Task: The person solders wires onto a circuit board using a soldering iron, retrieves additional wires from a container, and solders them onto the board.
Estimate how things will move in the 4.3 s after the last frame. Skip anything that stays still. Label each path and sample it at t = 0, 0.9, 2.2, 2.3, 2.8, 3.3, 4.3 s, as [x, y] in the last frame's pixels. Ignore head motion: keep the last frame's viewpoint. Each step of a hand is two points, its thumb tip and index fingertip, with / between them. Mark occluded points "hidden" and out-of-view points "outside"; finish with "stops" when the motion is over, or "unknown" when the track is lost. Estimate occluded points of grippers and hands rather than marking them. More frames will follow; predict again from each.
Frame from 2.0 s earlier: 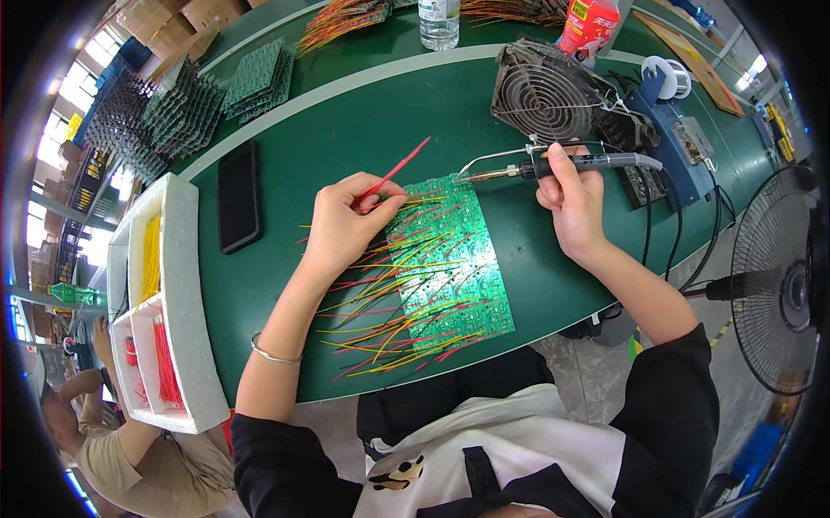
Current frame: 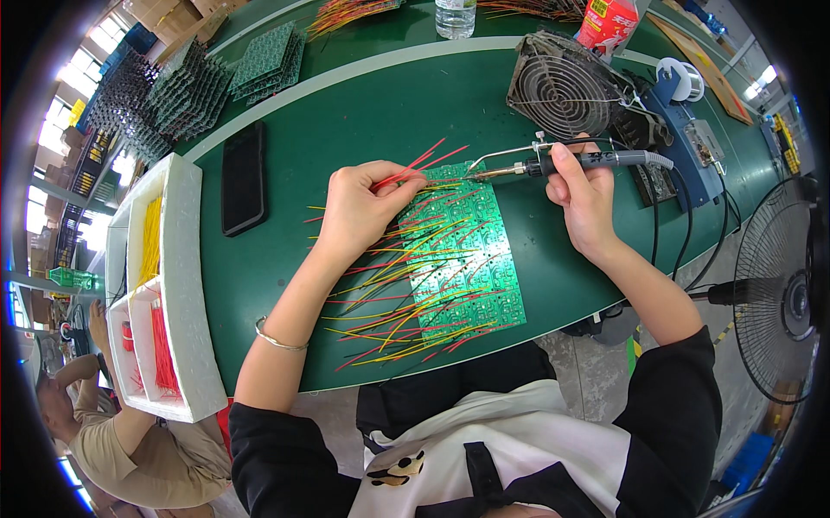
soldering iron with solder feeder: [558, 164] [569, 157] [580, 182] [579, 184] [575, 191] [570, 196] [585, 183]
small bunch of red wires: [402, 172] [386, 140] [406, 177] [408, 183] [421, 205] [417, 214] [414, 213]
left hand: [413, 185]/[411, 183] [395, 164]/[403, 172] [419, 200]/[413, 201] [419, 204]/[413, 206] [421, 218]/[412, 223] stops
right hand: [557, 147]/[561, 157] [572, 142]/[569, 148] [580, 168]/[583, 176] [581, 169]/[584, 178] [573, 176]/[581, 185] [572, 181]/[582, 193] [600, 164]/[598, 180]

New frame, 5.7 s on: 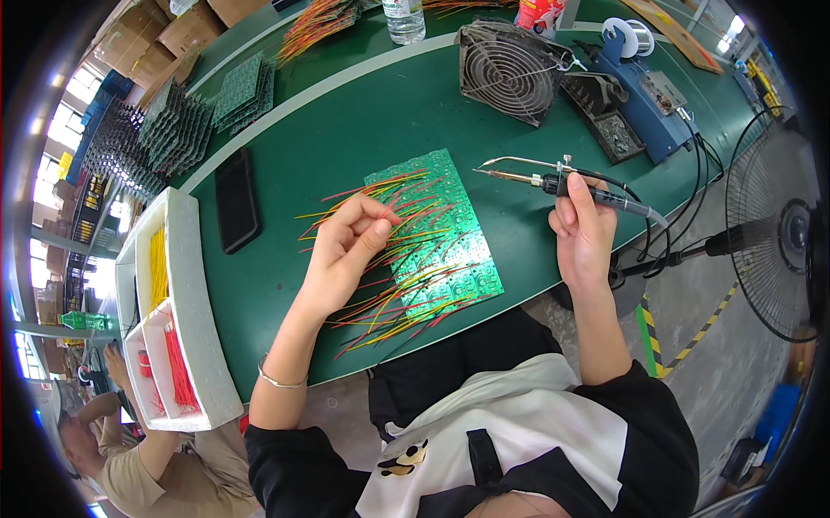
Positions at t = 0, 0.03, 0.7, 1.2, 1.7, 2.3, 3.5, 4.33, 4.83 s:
soldering iron with solder feeder: [563, 186] [563, 187] [560, 197] [556, 209] [545, 212] [541, 214] [568, 209] [567, 230] [552, 240]
small bunch of red wires: [386, 220] [387, 220] [390, 238] [394, 246] [394, 244] [394, 246] [392, 263] [423, 269] [428, 264]
left hand: [394, 225]/[388, 226] [391, 223]/[386, 225] [399, 237]/[393, 233] [402, 245]/[393, 245] [400, 244]/[394, 245] [400, 246]/[393, 247] [391, 257]/[385, 250] [424, 267]/[426, 264] [422, 269]/[424, 264]
right hand: [577, 179]/[572, 175] [577, 179]/[573, 175] [585, 190]/[571, 193] [579, 201]/[573, 206] [566, 193]/[568, 208] [558, 197]/[565, 212] [578, 217]/[581, 208] [582, 227]/[580, 225] [567, 232]/[566, 233]

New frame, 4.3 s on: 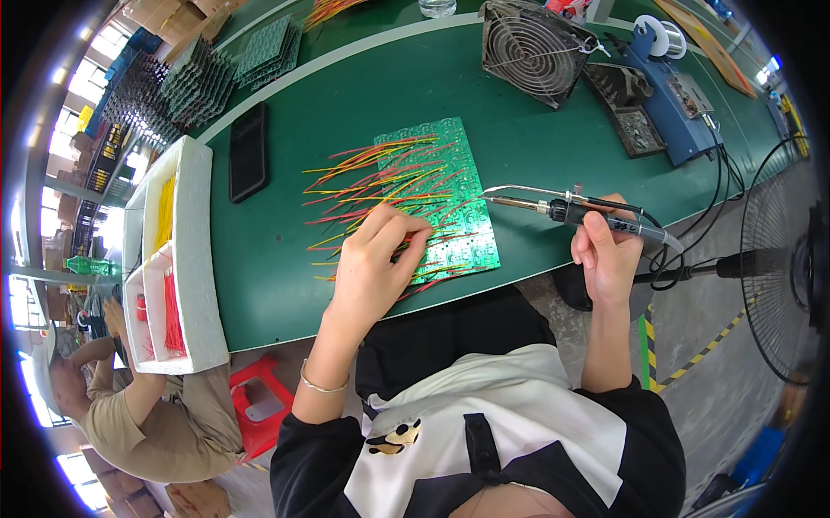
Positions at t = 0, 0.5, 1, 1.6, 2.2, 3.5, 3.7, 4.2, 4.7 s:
soldering iron with solder feeder: [575, 214] [557, 221] [565, 217] [574, 212] [590, 205] [587, 197] [585, 198] stops
small bunch of red wires: [421, 233] [427, 229] [429, 229] [429, 229] hidden [439, 229] stops
green circuit board with wires: [438, 197] [438, 197] [438, 197] [438, 197] [438, 197] [429, 170] stops
left hand: [424, 232]/[425, 229] [421, 234]/[424, 229] [426, 235]/[424, 230] [425, 233]/[424, 228] [414, 265]/[405, 262] [428, 234]/[432, 229] [433, 229]/[438, 223] stops

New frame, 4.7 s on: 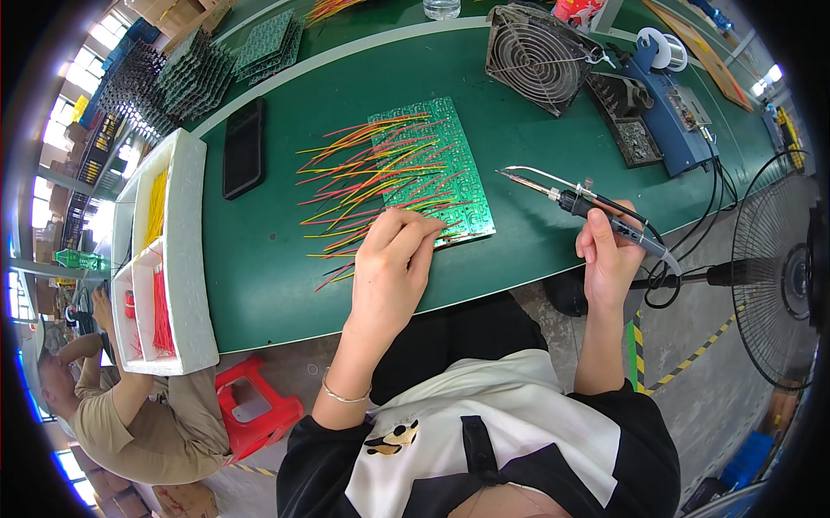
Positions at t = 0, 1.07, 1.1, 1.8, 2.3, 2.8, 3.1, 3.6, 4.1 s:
soldering iron with solder feeder: [581, 207] [562, 233] [561, 231] [560, 230] [571, 220] [580, 194] [571, 209] [583, 195] [688, 219]
left hand: [429, 232]/[437, 224] [428, 235]/[435, 230] [428, 233]/[435, 229] [428, 229]/[437, 225] [428, 228]/[437, 224] [430, 229]/[435, 223] [432, 228]/[436, 223] [439, 238]/[441, 228] outside
right hand: [592, 210]/[595, 205] [577, 222]/[579, 230] [577, 221]/[579, 230] [576, 219]/[579, 226] [589, 213]/[588, 219] [598, 186]/[598, 195] [586, 196]/[592, 212] [596, 198]/[600, 201] [697, 223]/[692, 228]

